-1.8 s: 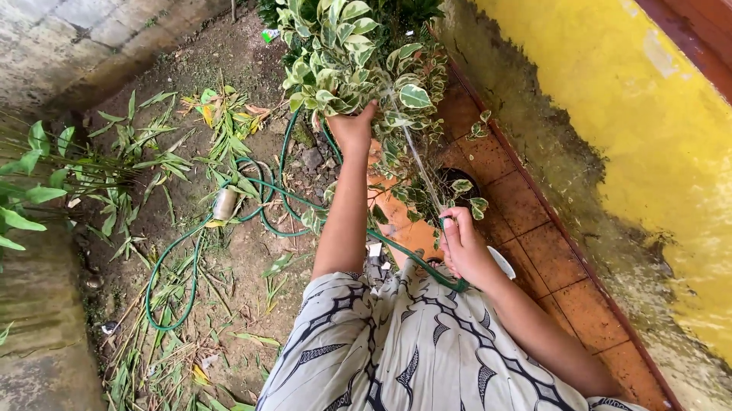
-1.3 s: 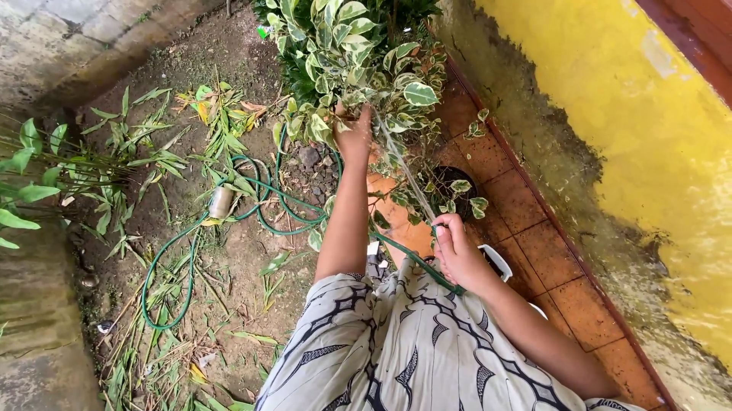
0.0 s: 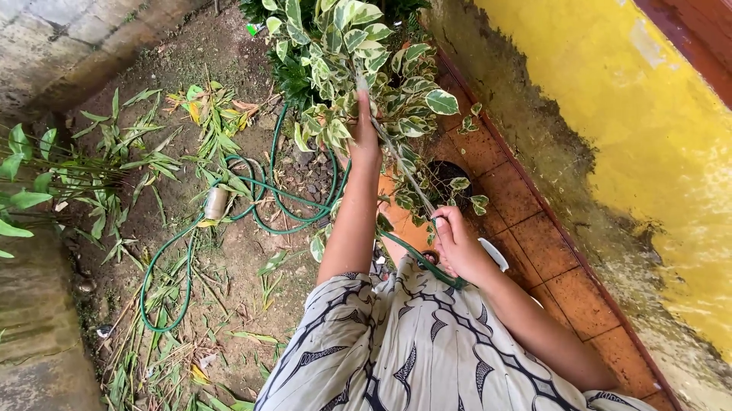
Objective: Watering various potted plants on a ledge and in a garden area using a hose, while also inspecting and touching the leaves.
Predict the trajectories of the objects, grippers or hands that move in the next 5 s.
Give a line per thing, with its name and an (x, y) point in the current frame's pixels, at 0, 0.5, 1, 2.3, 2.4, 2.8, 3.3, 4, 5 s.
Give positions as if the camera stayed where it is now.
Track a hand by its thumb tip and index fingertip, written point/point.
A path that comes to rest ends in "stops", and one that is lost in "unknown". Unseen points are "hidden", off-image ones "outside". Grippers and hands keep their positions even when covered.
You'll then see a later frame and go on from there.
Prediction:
green garden hose: (426, 264) (422, 268) (419, 268) (420, 268) (421, 267) (424, 270) (433, 279) (440, 281) (451, 285)
left hand: (360, 79)/(373, 96) (385, 86)/(384, 96) (394, 102)/(397, 104) (343, 95)/(374, 91) (338, 99)/(368, 86) (370, 113)/(379, 119) (363, 114)/(393, 113) (415, 117)/(414, 109) (426, 197)/(410, 202)
right hand: (441, 222)/(433, 219) (444, 217)/(435, 215) (444, 218)/(437, 214) (440, 221)/(432, 218) (447, 218)/(437, 215) (437, 229)/(429, 226) (454, 229)/(446, 226) (464, 233)/(455, 229) (488, 228)/(479, 226)

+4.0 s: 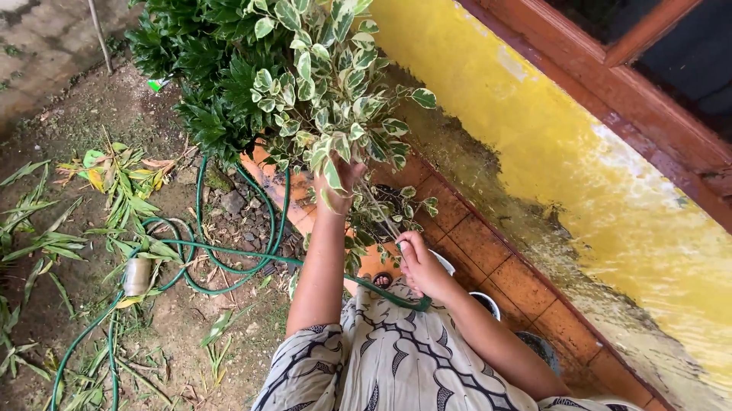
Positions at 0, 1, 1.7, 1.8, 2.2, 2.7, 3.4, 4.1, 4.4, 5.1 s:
green garden hose: (395, 299) (406, 300) (417, 298) (422, 299) (422, 300) (434, 302) (432, 300) (435, 302) (442, 298) (408, 284)
left hand: (337, 147)/(336, 140) (364, 221)/(351, 229) (373, 218)/(374, 214) (373, 216)/(373, 213) (385, 223)/(371, 199) (392, 199)/(392, 196) (390, 198)/(383, 194) (391, 200)/(383, 197) (394, 201)/(387, 199) (385, 178)/(361, 163)
right hand: (406, 247)/(397, 245) (426, 237)/(418, 237) (427, 239)/(423, 241) (431, 239)/(426, 240) (425, 233)/(423, 236) (429, 237)/(428, 238) (424, 237)/(421, 239) (427, 238)/(424, 239) (428, 236)/(427, 237) (423, 212)/(416, 212)

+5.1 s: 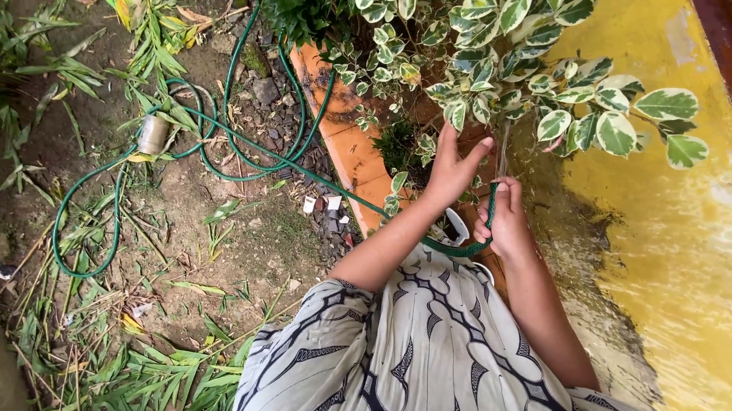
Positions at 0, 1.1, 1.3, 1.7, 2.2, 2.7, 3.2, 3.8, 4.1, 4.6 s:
green garden hose: (455, 251) (346, 181) (361, 218) (319, 153) (331, 177) (325, 185) (342, 194) (366, 199) (363, 197) (351, 210)
left hand: (492, 135)/(462, 105) (384, 174)/(388, 206) (313, 197)/(325, 227) (329, 132)/(322, 177) (389, 135)/(381, 162) (396, 120)/(386, 154) (419, 180)/(407, 211) (443, 208)/(431, 227) (413, 217)/(399, 236) (415, 225)/(403, 238)
right hand: (505, 185)/(494, 181) (474, 165)/(457, 161) (474, 178)/(459, 179) (464, 139)/(451, 139) (486, 56)/(492, 29) outside (480, 167)/(476, 157) (480, 198)/(474, 193) (476, 200)/(469, 194) (478, 203)/(474, 199)

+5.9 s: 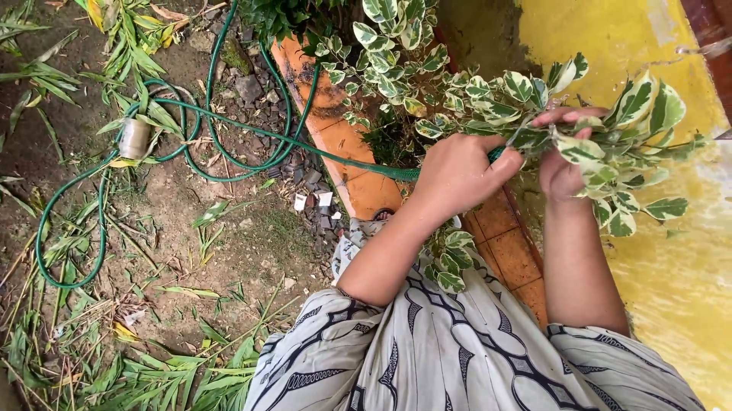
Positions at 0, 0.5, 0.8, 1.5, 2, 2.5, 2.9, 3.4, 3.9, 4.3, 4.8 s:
green garden hose: (395, 174) (398, 190) (390, 192) (394, 190) (402, 197) (410, 198) (418, 198) (404, 200) (402, 201) (376, 198) (369, 206)
left hand: (513, 149)/(496, 174) (524, 173)/(505, 195) (515, 161)/(501, 176) (513, 159)/(502, 154) (519, 173)/(503, 174) (530, 179)/(513, 183) (542, 180)/(528, 177) (522, 177)/(486, 209) (512, 184)/(498, 189) (462, 167)/(462, 171) (455, 173)/(448, 192)
right hand: (588, 131)/(567, 121) (601, 109)/(583, 105) (592, 108)/(576, 106) (605, 108)/(603, 85) (605, 111)/(587, 94) (584, 123)/(625, 100) (610, 125)/(600, 127) (658, 123)/(638, 132) (583, 139)/(592, 131) (569, 133)/(582, 129) (540, 141)/(560, 121)

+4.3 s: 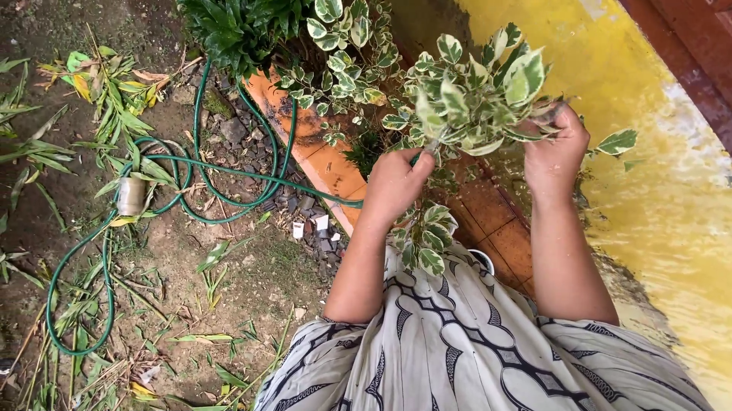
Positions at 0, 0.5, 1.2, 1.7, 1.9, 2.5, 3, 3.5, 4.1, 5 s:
green garden hose: (355, 204) (349, 213) (347, 209) (346, 215) (353, 212) (373, 207) (370, 208) (370, 210) (343, 207) (331, 206)
left hand: (428, 160)/(431, 166) (423, 167)/(423, 187) (410, 149)/(414, 175) (411, 160)/(414, 164) (417, 158)/(420, 161) (445, 163)/(439, 173) (447, 162)/(438, 170) (442, 166)/(435, 170) (399, 161)/(402, 173) (384, 171)/(389, 187)
right hand: (523, 112)/(533, 107) (497, 125)/(510, 103) (456, 82)/(490, 74) (445, 84)/(467, 88) (461, 117)/(465, 110) (493, 142)/(485, 138) (512, 149)/(493, 142) (515, 165)/(503, 151) (472, 141)/(463, 149) (448, 136)/(417, 134)

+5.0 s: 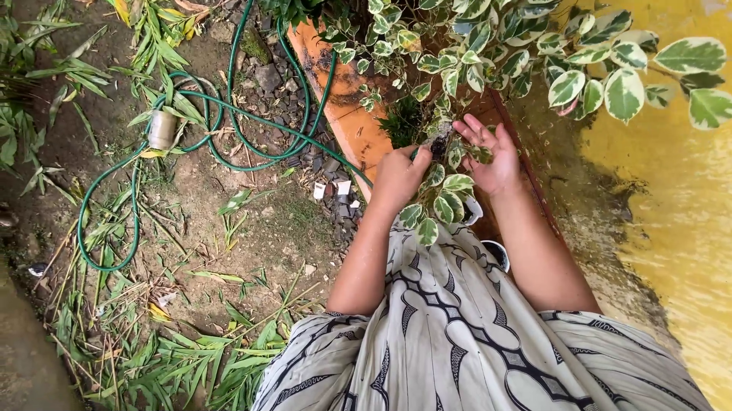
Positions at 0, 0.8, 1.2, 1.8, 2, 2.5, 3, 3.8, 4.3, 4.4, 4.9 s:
green garden hose: (365, 180) (396, 184) (406, 189) (377, 184) (370, 185) (355, 179) (366, 218) (427, 228) (415, 204) (405, 209) (401, 222)
left hand: (429, 152)/(429, 170) (477, 160)/(476, 171) (489, 165)/(485, 179) (439, 146)/(439, 176) (430, 141)/(429, 170) (402, 150)/(404, 178) (411, 190)/(416, 214) (409, 222)/(417, 222) (391, 241)/(400, 247) (383, 249)/(391, 255) (378, 265)/(383, 270)
right hand: (503, 122)/(468, 114) (545, 160)/(574, 122) (524, 149)/(521, 123) (480, 76)/(477, 82) (486, 79)/(479, 84) (520, 133)/(511, 127) (436, 210)/(429, 200) (461, 215)/(449, 195) (449, 88)/(442, 84) (425, 108)/(420, 109) (416, 123)/(410, 123)

